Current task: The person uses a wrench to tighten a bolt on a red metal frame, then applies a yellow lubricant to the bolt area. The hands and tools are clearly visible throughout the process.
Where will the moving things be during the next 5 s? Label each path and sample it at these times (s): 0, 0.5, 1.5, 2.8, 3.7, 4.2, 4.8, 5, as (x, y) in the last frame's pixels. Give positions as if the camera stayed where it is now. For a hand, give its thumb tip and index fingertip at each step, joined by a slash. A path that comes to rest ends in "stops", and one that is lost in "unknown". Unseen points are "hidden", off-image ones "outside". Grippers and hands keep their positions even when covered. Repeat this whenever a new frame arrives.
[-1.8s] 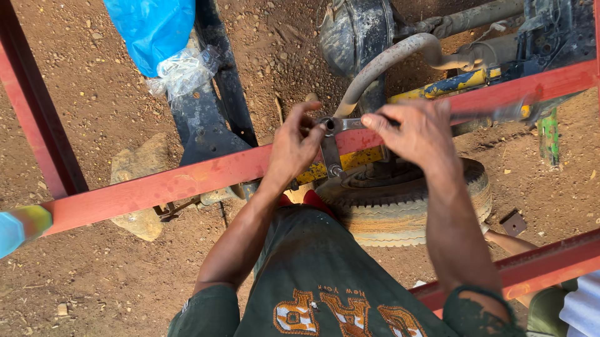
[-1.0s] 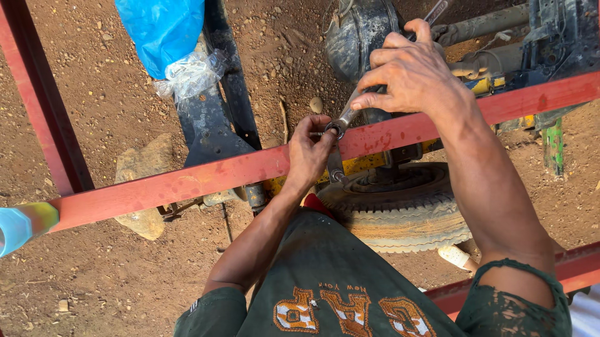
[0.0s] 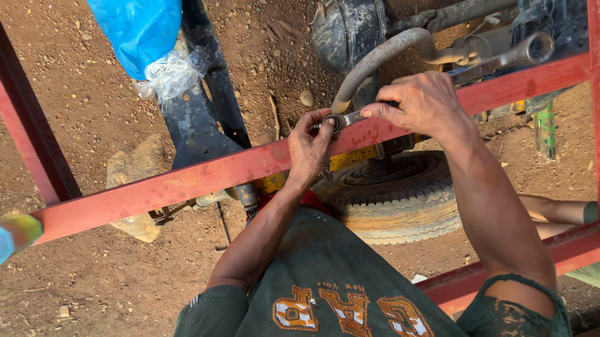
long double-ended ring wrench: (433, 86) (434, 114) (439, 94) (427, 144) (411, 156) (442, 114) (436, 95) (435, 93)
left hand: (330, 120)/(329, 111) (335, 121)/(334, 110) (336, 112)/(335, 104) (342, 112)/(340, 103) (324, 93)/(343, 111) (330, 111)/(340, 107) (340, 115)/(337, 105) (339, 114)/(337, 105)
right hand: (365, 115)/(382, 102) (370, 125)/(391, 120) (373, 118)/(395, 108) (373, 135)/(388, 128) (390, 140)/(390, 133) (382, 126)/(393, 116) (378, 114)/(386, 105) (377, 113)/(386, 103)

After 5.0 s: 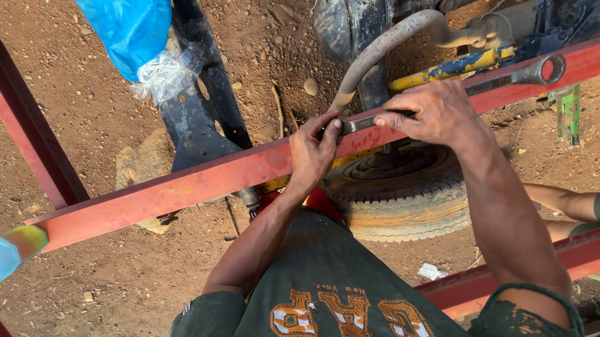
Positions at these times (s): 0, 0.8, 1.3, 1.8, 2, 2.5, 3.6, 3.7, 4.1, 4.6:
long double-ended ring wrench: (443, 100) (439, 101) (415, 168) (372, 205) (358, 209) (366, 207) (355, 122) (349, 125) (344, 126) (344, 132)
left hand: (337, 122)/(335, 111) (334, 116)/(334, 106) (341, 115)/(341, 101) (345, 115)/(347, 104) (348, 117)/(349, 106) (338, 118)/(348, 111) (335, 123)/(346, 101) (331, 126)/(341, 98) (328, 137)/(339, 123) (331, 139)/(339, 127)
right hand: (378, 124)/(389, 109) (375, 121)/(390, 113) (375, 144)/(385, 155) (354, 175)/(350, 178) (348, 178)/(339, 177) (354, 176)/(344, 177) (334, 142)/(340, 112) (330, 140)/(333, 118) (324, 137)/(338, 122) (323, 145)/(335, 113)

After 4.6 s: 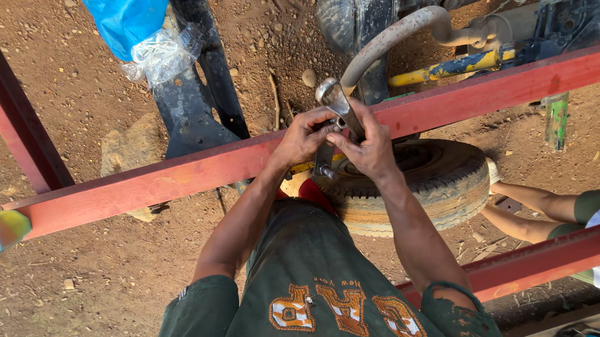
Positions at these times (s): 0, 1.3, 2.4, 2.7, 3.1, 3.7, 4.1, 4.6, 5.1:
long double-ended ring wrench: (352, 122) (353, 121) (369, 133) (353, 144) stops
long steel nut: (340, 123) (340, 122) (344, 123) (344, 125) (333, 132) stops
metal clamp plate with bolt: (324, 157) (324, 158) (324, 163) (324, 167) (319, 178) (319, 172) stops
left hand: (336, 129)/(346, 116) (337, 133)/(342, 110) (346, 133)/(345, 110) (345, 136)/(343, 112) (334, 143)/(333, 122) (336, 139)/(335, 117) stops
right hand: (330, 135)/(345, 101) (334, 135)/(349, 104) (376, 123)/(364, 109) (360, 113)/(368, 93) (353, 110)/(359, 90) (357, 113)/(364, 96) (364, 113)/(375, 92) (331, 142)/(335, 121) (325, 143)/(327, 119)

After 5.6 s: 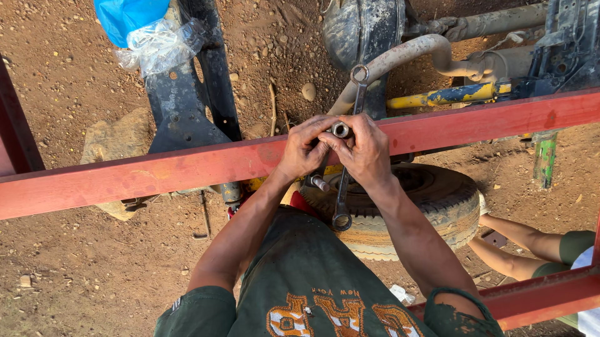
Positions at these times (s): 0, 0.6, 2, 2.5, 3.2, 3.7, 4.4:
right hand: (321, 135)/(339, 119) (327, 137)/(342, 120) (330, 139)/(343, 118) (334, 140)/(338, 118) (329, 139)/(341, 116) stops

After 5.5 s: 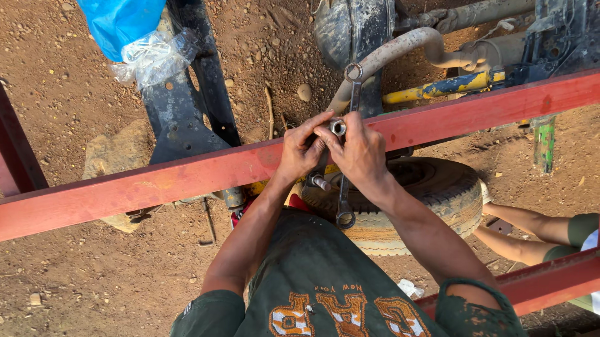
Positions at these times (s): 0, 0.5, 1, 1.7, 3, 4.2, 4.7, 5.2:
left hand: (325, 137)/(331, 111) (322, 140)/(329, 121) (348, 146)/(333, 116) (342, 146)/(352, 122) (333, 139)/(333, 115) (328, 136)/(330, 116) (325, 136)/(329, 117) (329, 139)/(328, 121)
right hand: (319, 130)/(341, 120) (330, 135)/(334, 116) (359, 133)/(367, 104) (359, 121)/(361, 108) (334, 135)/(334, 116) (322, 144)/(335, 110) (323, 130)/(338, 121) (324, 138)/(330, 119)

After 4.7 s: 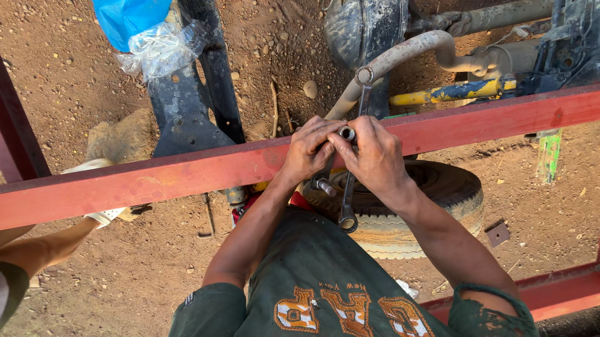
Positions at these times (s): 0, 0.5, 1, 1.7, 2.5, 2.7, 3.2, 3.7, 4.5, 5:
long double-ended ring wrench: (355, 150) (355, 150) (355, 150) (355, 150) (355, 150) (355, 150) (355, 150) (383, 136) (407, 154) (409, 157)
left hand: (336, 141)/(342, 123) (340, 145)/(341, 127) (336, 143)/(343, 126) (339, 145)/(344, 125) (346, 146)/(344, 123) (351, 152)/(339, 111) (377, 146)/(353, 144) (380, 128)/(377, 116) (373, 138)/(382, 127) (381, 121)/(373, 95)
right hand: (336, 137)/(352, 128) (337, 145)/(345, 126) (330, 135)/(356, 132) (332, 143)/(355, 135) (331, 146)/(355, 132) (373, 111)/(384, 99) (358, 131)/(370, 122) (383, 105)/(386, 96) (400, 136)/(395, 123) (401, 143)/(396, 129)

